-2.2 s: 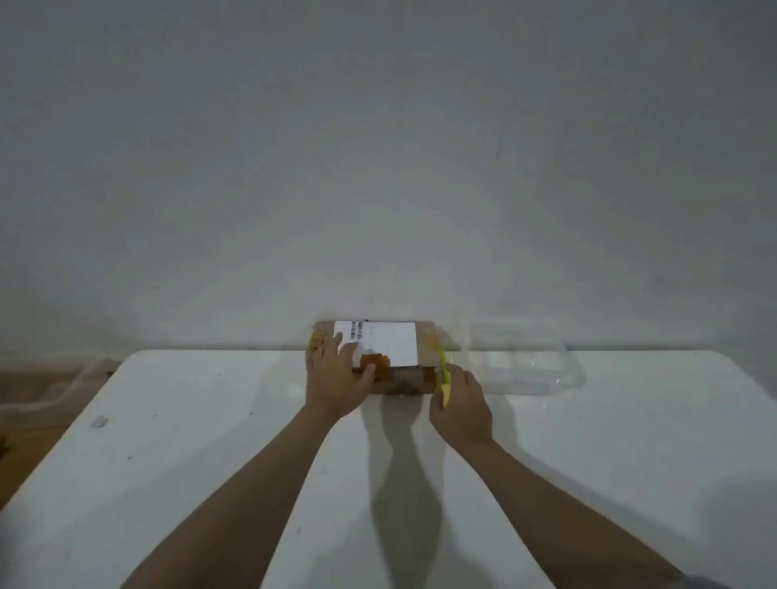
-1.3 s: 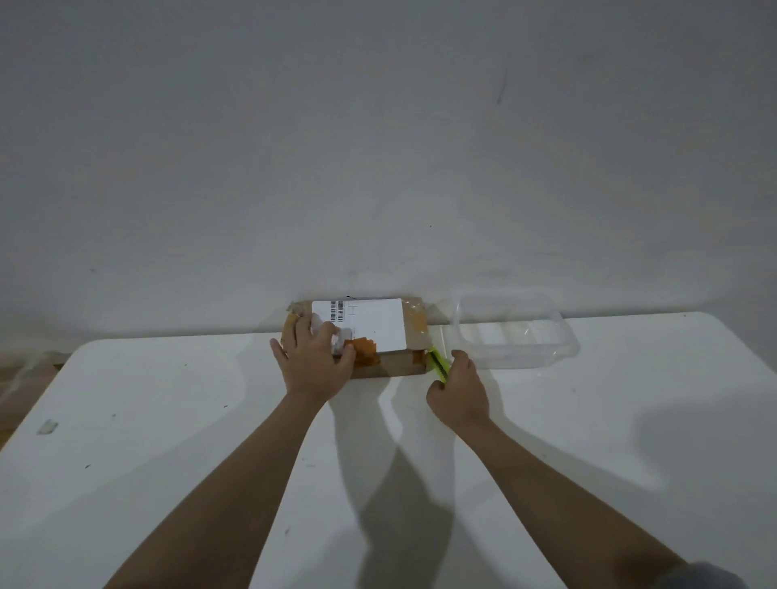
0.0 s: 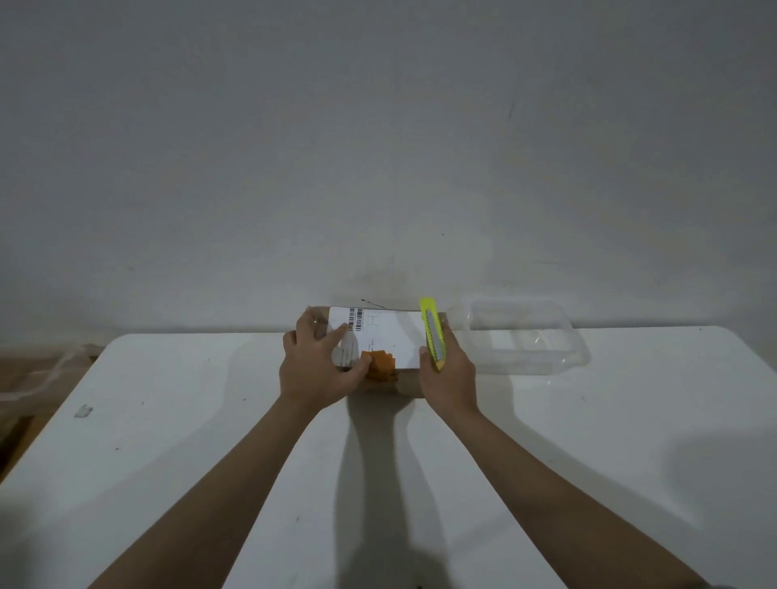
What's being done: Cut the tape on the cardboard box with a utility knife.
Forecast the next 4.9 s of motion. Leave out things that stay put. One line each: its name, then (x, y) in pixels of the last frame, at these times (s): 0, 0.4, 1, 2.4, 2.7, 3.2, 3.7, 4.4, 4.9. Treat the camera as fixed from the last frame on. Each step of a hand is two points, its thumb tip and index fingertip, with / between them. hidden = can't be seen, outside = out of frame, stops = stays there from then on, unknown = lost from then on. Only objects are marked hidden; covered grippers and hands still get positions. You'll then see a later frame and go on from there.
brown cardboard box with white label: (376, 349) (389, 436) (394, 452) (387, 451) (387, 451) (386, 448) (386, 450) (385, 447) (387, 453)
yellow-green utility knife: (433, 333) (448, 414) (504, 419) (506, 446) (505, 440) (504, 442) (510, 463) (530, 497) (489, 448)
left hand: (371, 358)/(345, 329) (378, 455)/(346, 409) (380, 464)/(365, 408) (450, 465)/(428, 403) (449, 462)/(427, 402) (449, 461)/(427, 401) (450, 461)/(424, 400) (449, 450)/(424, 398) (413, 431)/(415, 389)
right hand: (425, 345)/(444, 313) (438, 430)/(459, 390) (490, 434)/(495, 420) (521, 457)/(506, 434) (520, 452)/(505, 424) (520, 454)/(504, 426) (526, 474)/(507, 446) (552, 508)/(530, 479) (485, 455)/(486, 450)

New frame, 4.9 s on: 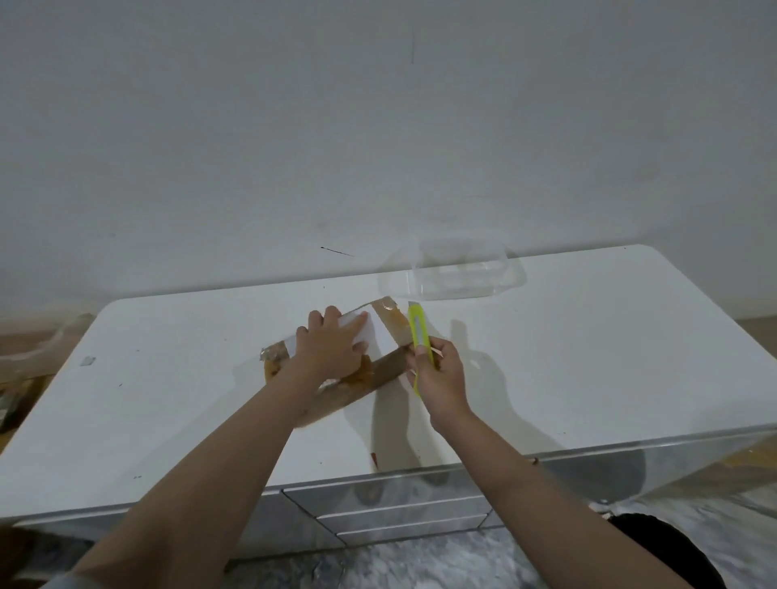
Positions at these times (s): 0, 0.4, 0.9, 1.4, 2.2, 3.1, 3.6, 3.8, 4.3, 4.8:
brown cardboard box with white label: (342, 358) (340, 371) (347, 350) (345, 350) (351, 348) stops
yellow-green utility knife: (420, 340) (392, 309) (407, 331) (397, 331) (396, 303) (407, 345) (408, 364) (408, 362) (410, 357) (397, 332)
left hand: (362, 338)/(363, 308) (361, 362)/(360, 319) (366, 336)/(353, 302) (371, 355)/(361, 308) (377, 353)/(362, 305) stops
right hand: (417, 346)/(417, 341) (391, 313)/(390, 311) (417, 336)/(411, 325) (404, 335)/(399, 324) (402, 307)/(399, 298) (419, 348)/(411, 340) (422, 367)/(411, 359) (422, 365)/(412, 356) (426, 361)/(414, 350) (408, 340)/(399, 328)

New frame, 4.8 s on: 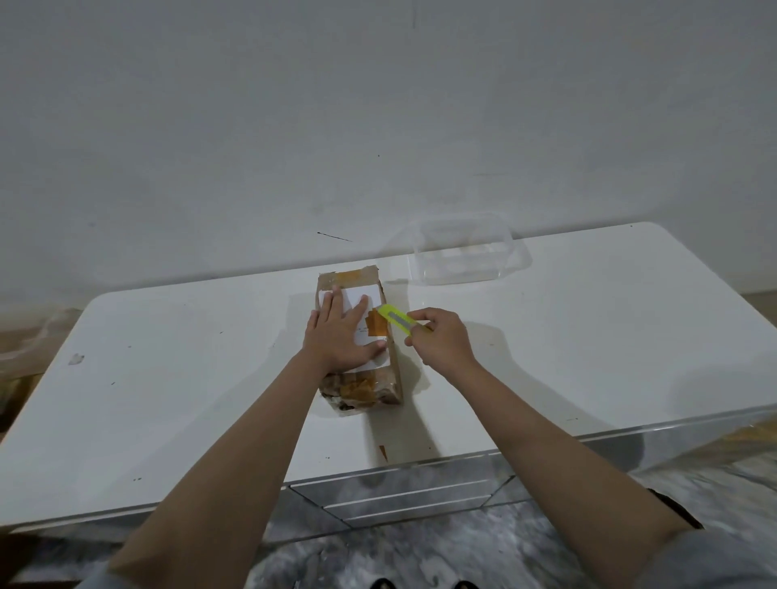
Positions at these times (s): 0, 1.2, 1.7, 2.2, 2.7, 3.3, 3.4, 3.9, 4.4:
brown cardboard box with white label: (359, 339) (358, 338) (356, 337) (358, 335) (359, 332) (352, 339) (348, 338) (339, 327) (341, 325)
yellow-green utility knife: (403, 321) (411, 329) (415, 352) (433, 379) (450, 375) (418, 329) (415, 325) (448, 335) (439, 316)
left hand: (386, 340)/(366, 291) (383, 339)/(364, 291) (384, 337)/(364, 291) (385, 333)/(364, 290) (391, 317)/(348, 290) (386, 360)/(370, 321) (390, 375)/(384, 327) (405, 329)/(376, 303) (401, 328)/(392, 300)
right hand: (415, 329)/(405, 317) (420, 331)/(412, 322) (428, 353)/(415, 346) (448, 377)/(435, 371) (466, 377)/(455, 369) (432, 341)/(421, 334) (427, 337)/(417, 330) (461, 341)/(453, 331) (452, 322)/(444, 313)

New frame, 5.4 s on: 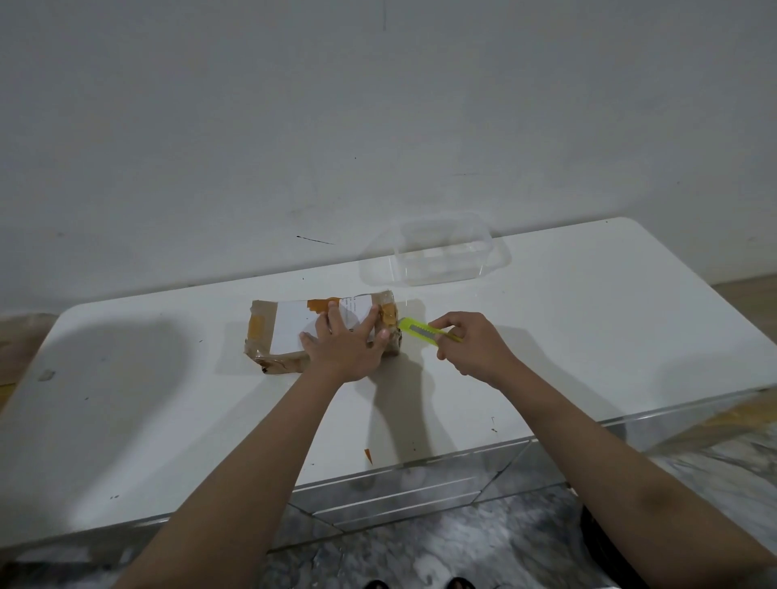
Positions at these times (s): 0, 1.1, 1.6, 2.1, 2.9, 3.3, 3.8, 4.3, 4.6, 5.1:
brown cardboard box with white label: (323, 330) (325, 332) (324, 330) (326, 328) (295, 332) (293, 329) (293, 326) stops
yellow-green utility knife: (426, 333) (423, 299) (418, 307) (421, 307) (390, 298) (380, 283) (381, 272) (385, 277) (383, 273) (370, 265)
left hand: (383, 328)/(375, 303) (368, 365)/(374, 334) (380, 347)/(376, 336) (377, 354)/(360, 325) (316, 353)/(313, 319) (296, 358)/(298, 317) (308, 356)/(298, 307) (309, 357)/(302, 329) (309, 355)/(304, 325) (296, 343)/(293, 311)
right hand: (441, 336)/(430, 328) (428, 304)/(423, 308) (428, 319)/(417, 317) (433, 319)/(419, 312) (394, 309)/(396, 293) (379, 300)/(387, 281) (383, 290)/(386, 282) (388, 297)/(390, 289) (391, 290)/(393, 284) (356, 314)/(357, 307)

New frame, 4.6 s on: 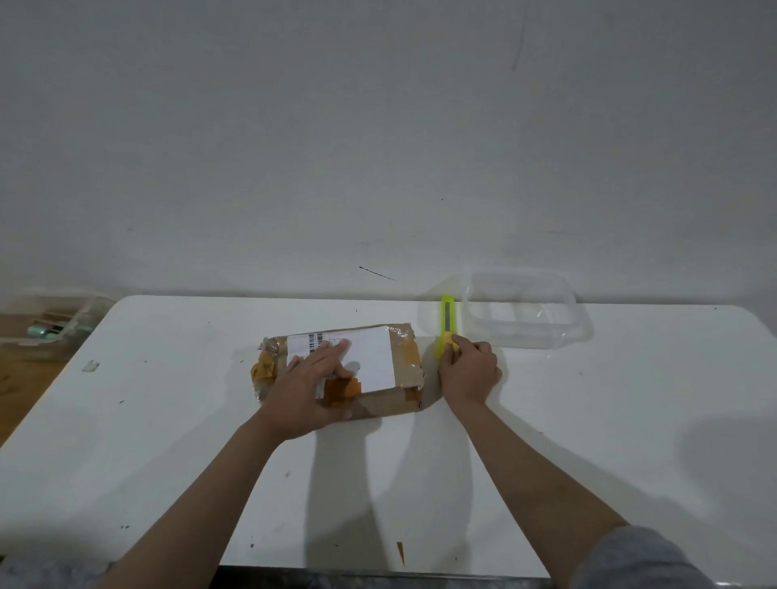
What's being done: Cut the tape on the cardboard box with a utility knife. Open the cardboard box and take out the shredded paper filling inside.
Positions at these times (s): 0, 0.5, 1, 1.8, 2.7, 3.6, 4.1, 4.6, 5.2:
brown cardboard box with white label: (340, 372) (341, 367) (334, 371) (339, 370) (337, 349) (338, 348) (339, 355) (332, 345) (330, 347)
left hand: (353, 409)/(353, 372) (341, 392)/(344, 355) (331, 423)/(280, 337) (317, 384)/(271, 338) (317, 384)/(286, 304) (318, 350)/(309, 320) (325, 363)/(322, 323) (320, 366)/(305, 303) (320, 354)/(309, 306)
right hand: (451, 346)/(453, 337) (412, 373)/(413, 363) (400, 379)/(411, 361) (387, 366)/(412, 340) (397, 327)/(409, 295) (355, 360)/(371, 331) (345, 364)/(361, 329) (347, 352)/(365, 307) (346, 352)/(367, 316)

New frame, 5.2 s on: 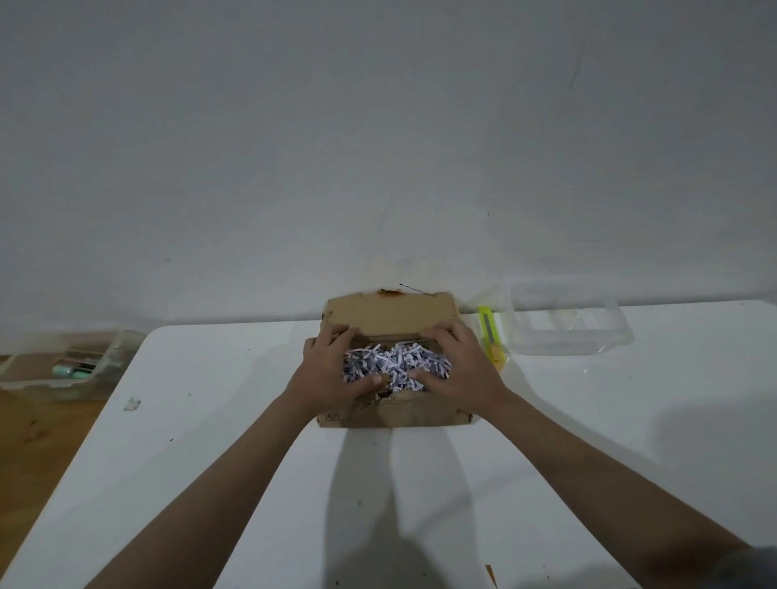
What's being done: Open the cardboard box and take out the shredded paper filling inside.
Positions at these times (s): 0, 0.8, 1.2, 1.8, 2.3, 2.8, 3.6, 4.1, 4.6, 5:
brown cardboard box with white label: (392, 369) (393, 372) (393, 372) (393, 372) (393, 372) (399, 356) (410, 422) stops
bunch of white shredded paper: (395, 366) (391, 365) (394, 367) (393, 371) (396, 372) (401, 348) (406, 366) (419, 343) (535, 328) (623, 415)
left hand: (385, 377)/(360, 328) (392, 383)/(373, 338) (393, 388)/(381, 341) (391, 392)/(385, 353) (397, 389)/(385, 351) (402, 354)/(386, 318) (399, 363)/(388, 315) (416, 335)/(410, 295) (532, 321)/(520, 277) (619, 408)/(595, 365)
right hand: (408, 373)/(420, 335) (390, 373)/(401, 340) (400, 388)/(401, 347) (397, 391)/(393, 349) (397, 388)/(391, 352) (406, 360)/(392, 335) (406, 368)/(395, 338) (422, 344)/(412, 314) (537, 331)/(521, 298) (627, 420)/(597, 385)

